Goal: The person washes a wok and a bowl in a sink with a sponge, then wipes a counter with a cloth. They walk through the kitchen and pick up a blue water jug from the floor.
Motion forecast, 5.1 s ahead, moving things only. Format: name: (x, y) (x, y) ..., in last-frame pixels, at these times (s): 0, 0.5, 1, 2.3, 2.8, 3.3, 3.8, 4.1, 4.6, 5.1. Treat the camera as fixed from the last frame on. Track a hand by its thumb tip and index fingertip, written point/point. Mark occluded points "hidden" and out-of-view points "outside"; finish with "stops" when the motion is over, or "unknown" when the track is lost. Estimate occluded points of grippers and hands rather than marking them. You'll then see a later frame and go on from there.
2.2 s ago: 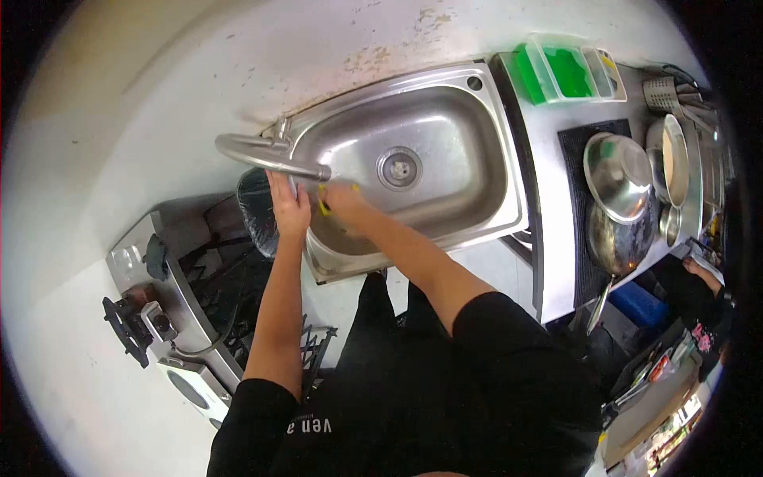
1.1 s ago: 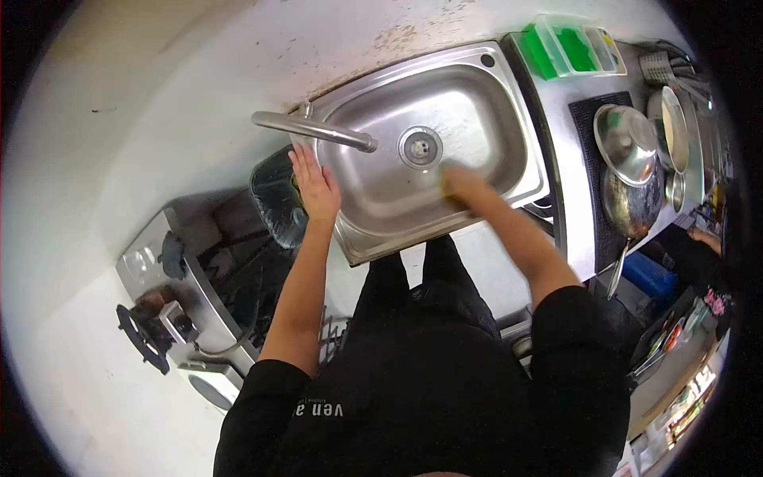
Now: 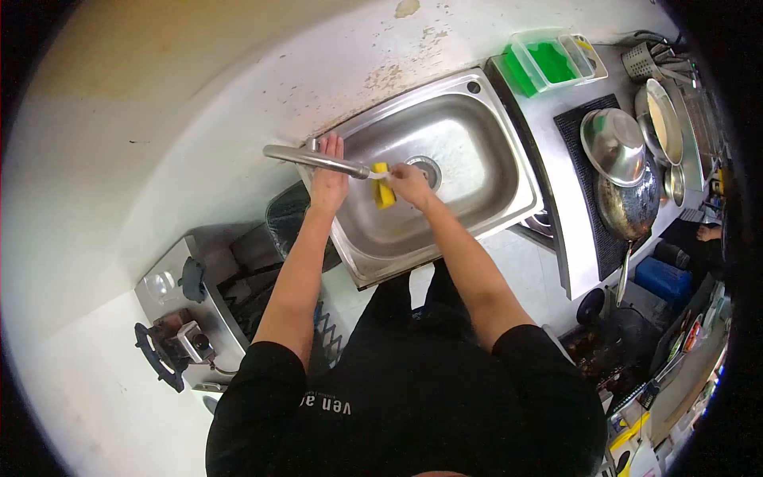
yellow sponge with dark scouring side: (381, 185) (382, 168) (368, 177) (321, 177) (289, 172) (333, 185) (322, 164) (362, 191) (390, 181) (373, 172)
left hand: (345, 160)/(342, 136) (383, 178)/(381, 162) (345, 211)/(331, 178) (327, 186)/(301, 166) (337, 187)/(315, 176) (322, 185)/(286, 174) (327, 185)/(306, 165) (324, 185)/(306, 166) (376, 183)/(379, 177) (357, 198)/(342, 184)
right hand: (391, 178)/(392, 174) (398, 150)/(387, 147) (362, 159)/(360, 158) (327, 181)/(322, 172) (282, 193)/(282, 180) (321, 192)/(318, 183) (322, 167)/(318, 153) (360, 182)/(357, 170) (382, 174)/(380, 166) (366, 178)/(375, 164)

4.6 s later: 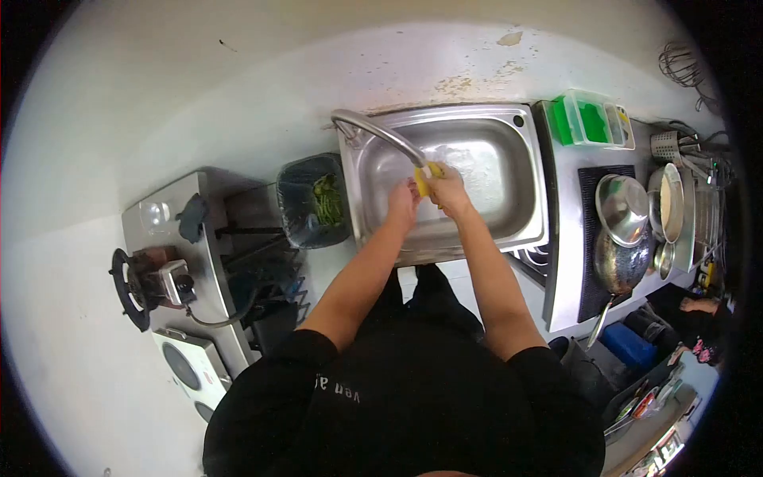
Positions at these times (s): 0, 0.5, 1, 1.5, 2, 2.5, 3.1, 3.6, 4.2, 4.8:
yellow sponge with dark scouring side: (428, 178) (413, 165) (338, 130) (341, 135) (329, 168) (342, 136) (419, 178) (397, 132) (371, 130) (399, 148)
left hand: (409, 175)/(414, 171) (393, 183)/(383, 166) (361, 194)/(342, 172) (370, 197)/(354, 175) (368, 194)/(344, 170) (365, 195)/(345, 171) (361, 195)/(336, 168) (359, 193)/(339, 166) (360, 194)/(341, 166) (358, 184)/(344, 164)
right hand: (424, 169)/(422, 162) (406, 168)/(415, 158) (323, 144)/(327, 136) (326, 146)/(332, 135) (329, 172)/(333, 162) (326, 147)/(332, 139) (419, 168)/(421, 155) (390, 134)/(402, 124) (368, 143)/(364, 123) (401, 136)/(402, 133)

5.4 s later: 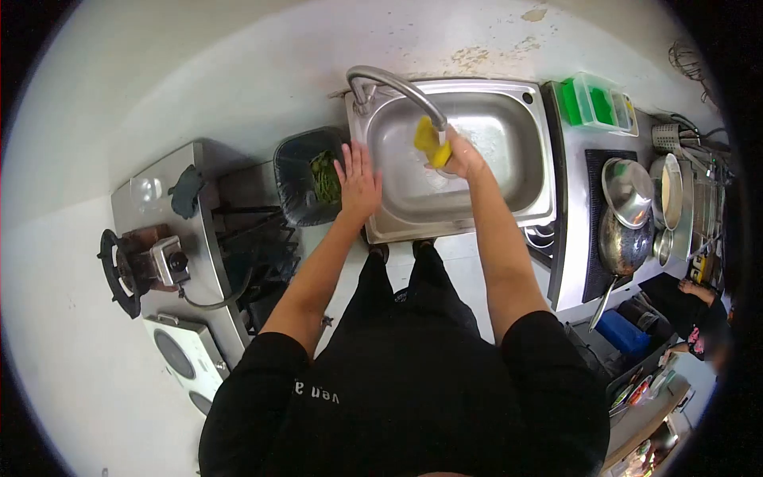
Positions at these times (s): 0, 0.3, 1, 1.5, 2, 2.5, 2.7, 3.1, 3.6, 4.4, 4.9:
yellow sponge with dark scouring side: (432, 142) (404, 172) (421, 129) (530, 163) (435, 132) (408, 116) (426, 140) (430, 148) (484, 86) (457, 165) (453, 132)
left hand: (378, 175)/(363, 149) (402, 222)/(394, 197) (421, 110)/(430, 111) (431, 135)/(423, 118) (382, 146)/(388, 134) (380, 142)/(389, 133) (379, 141)/(389, 134) (378, 143)/(387, 139) (378, 144)/(389, 140) (380, 142)/(391, 136) (449, 104)/(452, 113)
right hand: (440, 125)/(432, 122) (406, 164)/(403, 153) (437, 115)/(440, 102) (518, 171)/(514, 162) (447, 121)/(440, 119) (432, 107)/(426, 105) (437, 125)/(433, 115) (429, 116)/(427, 126) (466, 97)/(476, 74) (468, 171)/(464, 155) (464, 113)/(463, 109)

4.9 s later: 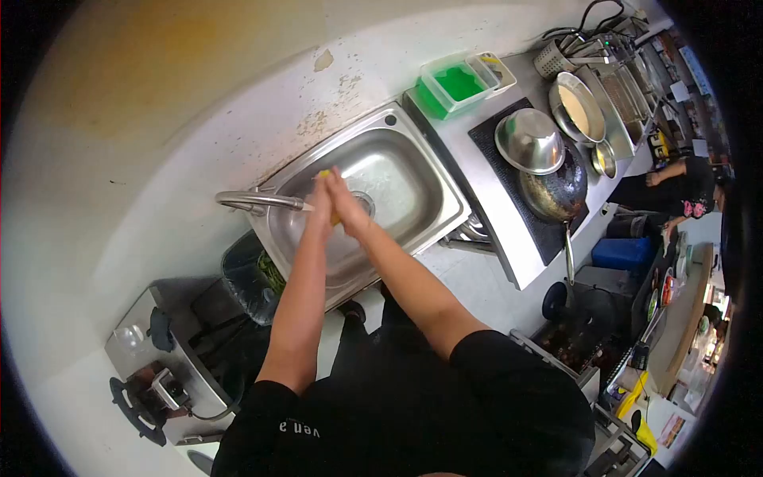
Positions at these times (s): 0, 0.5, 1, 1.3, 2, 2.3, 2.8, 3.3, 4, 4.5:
yellow sponge with dark scouring side: (329, 197) hidden hidden hidden hidden (410, 97) (416, 130) (416, 130) (416, 130) hidden
left hand: (313, 175)/(326, 178) (300, 203)/(312, 197) (327, 183)/(327, 183) (308, 179)/(308, 177) (282, 181)/(277, 180) (272, 183)/(267, 180) (298, 215)/(298, 199) (350, 235)/(353, 213) (609, 352)/(626, 347) (659, 372)/(668, 373)
right hand: (322, 180)/(329, 172) (301, 189)/(301, 197) (331, 179)/(313, 187) (317, 174)/(295, 186) (364, 144)/(367, 155) (392, 122)/(390, 96) (424, 118)/(414, 91) (537, 265)/(544, 244) (598, 439)/(598, 437) (643, 429)/(635, 426)

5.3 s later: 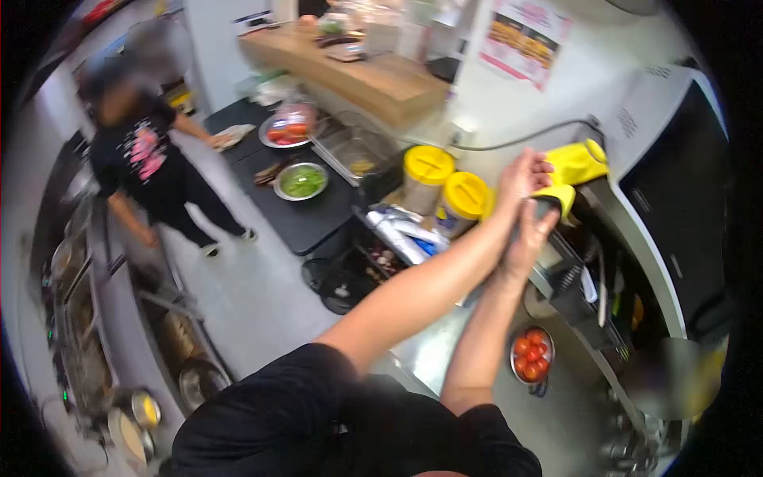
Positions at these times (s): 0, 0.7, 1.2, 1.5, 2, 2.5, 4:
yellow cloth with dark patch: (568, 174) (528, 202) hidden hidden hidden hidden hidden
left hand: (523, 144)/(541, 151) (279, 247)/(289, 228) (198, 265)/(196, 259) (163, 299)/(159, 301) (155, 314)/(154, 319) (122, 217)/(122, 221) (131, 113)/(131, 115)
right hand: (532, 203)/(550, 195) (521, 209)/(530, 213) (198, 205)/(196, 201) (159, 226)/(163, 229) (151, 205)/(156, 202) (185, 154)/(190, 153) (144, 100)/(144, 102)

